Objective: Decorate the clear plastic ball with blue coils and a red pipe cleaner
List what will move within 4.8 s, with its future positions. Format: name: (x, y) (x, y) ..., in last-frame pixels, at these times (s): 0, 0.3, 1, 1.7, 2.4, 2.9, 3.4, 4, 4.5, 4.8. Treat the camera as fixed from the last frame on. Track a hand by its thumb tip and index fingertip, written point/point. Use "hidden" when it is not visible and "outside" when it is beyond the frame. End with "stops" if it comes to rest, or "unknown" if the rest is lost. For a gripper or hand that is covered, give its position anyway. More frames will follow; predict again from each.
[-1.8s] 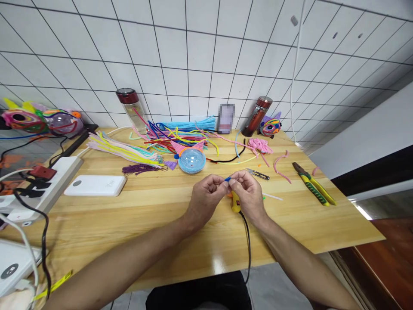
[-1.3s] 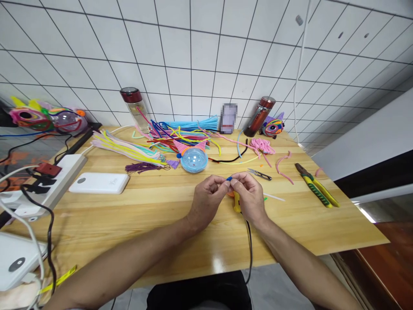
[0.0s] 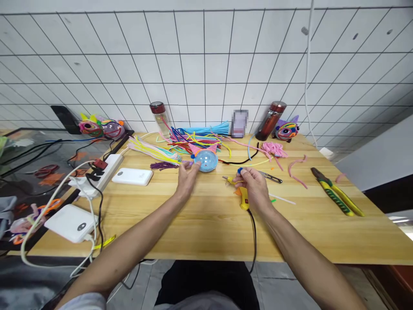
small blue pipe cleaner coil: (240, 171) (239, 171) (238, 170) (230, 155) stops
right hand: (239, 168)/(239, 173) (237, 169)/(238, 173) (236, 168)/(239, 172) (232, 154)/(232, 159) (233, 157)/(234, 161) (234, 158)/(233, 162) (233, 159)/(235, 161) (232, 158)/(232, 160) stops

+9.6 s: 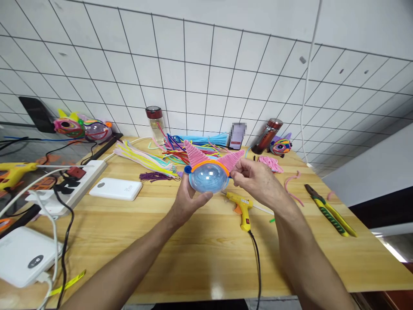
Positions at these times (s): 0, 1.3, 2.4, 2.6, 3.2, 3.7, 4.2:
small blue pipe cleaner coil: (230, 175) (230, 174) (230, 174) (230, 174) (226, 167) (216, 157) (219, 160)
clear plastic ball with pink ears: (209, 177) (209, 177) (209, 177) (209, 177) (204, 172) (196, 166) (198, 168)
left hand: (213, 191)/(200, 170) (213, 191)/(200, 170) (213, 191)/(199, 171) (213, 191)/(200, 171) (208, 184)/(195, 168) (200, 176)/(188, 161) (204, 180)/(191, 164)
right hand: (237, 176)/(234, 178) (236, 176)/(235, 177) (236, 175)/(235, 176) (234, 173)/(235, 176) (231, 164)/(231, 164) (211, 175)/(215, 166) (221, 163)/(224, 157)

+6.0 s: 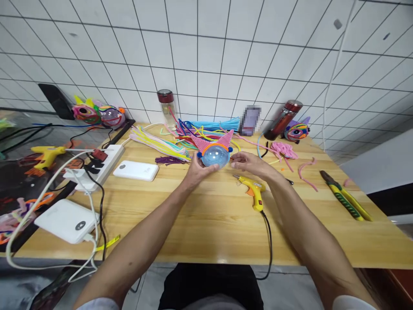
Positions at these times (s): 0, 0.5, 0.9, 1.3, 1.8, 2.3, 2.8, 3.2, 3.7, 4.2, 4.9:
small blue pipe cleaner coil: (230, 150) (229, 149) (228, 146) (215, 130) (215, 127) (231, 147) (233, 167) (226, 162) (229, 165) (227, 172) (233, 178)
clear plastic ball with pink ears: (215, 156) (214, 157) (213, 155) (201, 141) (200, 139) (214, 156) (213, 169) (207, 167) (211, 171) (211, 179) (215, 183)
green and yellow pliers: (343, 195) (343, 194) (344, 195) (355, 188) (213, 196) (216, 187) (217, 194) (208, 191) (212, 192) (214, 197) (221, 197)
left hand: (218, 165)/(204, 154) (219, 165)/(205, 154) (217, 163)/(204, 153) (206, 150)/(192, 142) (205, 148)/(192, 137) (219, 166)/(204, 153) (216, 181)/(200, 163) (210, 177)/(199, 164) (216, 183)/(202, 168) (216, 190)/(202, 176) (220, 196)/(206, 180)
right hand: (231, 164)/(231, 159) (311, 183)/(315, 181) (339, 193)/(339, 196) (348, 200)/(336, 198) (227, 197)/(228, 199) (221, 186)/(224, 184) (221, 197)/(220, 195) (210, 196)/(209, 190) (236, 186)/(235, 180) (224, 202)/(224, 193) (225, 198)/(227, 187)

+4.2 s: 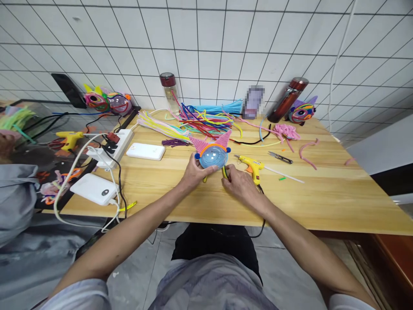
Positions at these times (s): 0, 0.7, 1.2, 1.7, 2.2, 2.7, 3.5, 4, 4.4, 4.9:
small blue pipe cleaner coil: (228, 150) (234, 156) (233, 156) (234, 156) (234, 156) (234, 156) (233, 155) (233, 154) stops
yellow hot glue gun: (253, 167) (253, 167) (253, 167) (253, 167) (253, 167) (253, 167) (253, 167) (252, 166) (263, 159) (265, 164)
right hand: (226, 178)/(226, 171) (227, 175)/(229, 166) (237, 159)/(236, 156) (234, 158)/(232, 158) (232, 159)/(232, 158) (232, 158)/(232, 158) (224, 166)/(226, 160) (249, 171)/(260, 167) (262, 166)/(270, 161) (220, 166)/(227, 163)

